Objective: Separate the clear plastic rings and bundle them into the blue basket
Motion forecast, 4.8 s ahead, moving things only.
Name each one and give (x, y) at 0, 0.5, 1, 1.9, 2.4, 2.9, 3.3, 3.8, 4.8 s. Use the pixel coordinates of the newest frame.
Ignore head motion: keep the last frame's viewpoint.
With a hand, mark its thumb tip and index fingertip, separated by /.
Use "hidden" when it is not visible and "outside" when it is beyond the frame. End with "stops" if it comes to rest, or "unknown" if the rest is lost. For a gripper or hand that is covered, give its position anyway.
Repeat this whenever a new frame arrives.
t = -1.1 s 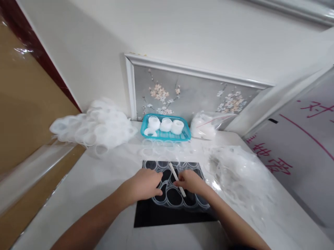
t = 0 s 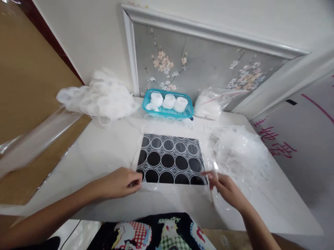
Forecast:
white pen-like tool: (214, 182) (168, 141) (158, 138) (170, 138) (172, 141) (192, 114) (232, 137) (253, 157) (201, 149)
clear plastic sheet of rings: (168, 162) (168, 157) (169, 156) (169, 155) (170, 156) (169, 155) (173, 154) (171, 153) (170, 153)
left hand: (139, 185)/(134, 190) (141, 156)/(147, 154) (148, 171)/(151, 158) (150, 166)/(153, 157) (156, 172)/(159, 157) (159, 173)/(157, 156) (157, 148)/(157, 148) (157, 142)/(155, 143) (135, 125)/(134, 126)
right hand: (208, 173)/(207, 185) (152, 140)/(152, 140) (147, 142)/(149, 147) (161, 143)/(160, 146) (160, 147)/(158, 149) (179, 120)/(175, 121) (214, 134)/(211, 134) (230, 143)/(224, 144) (186, 152)/(185, 155)

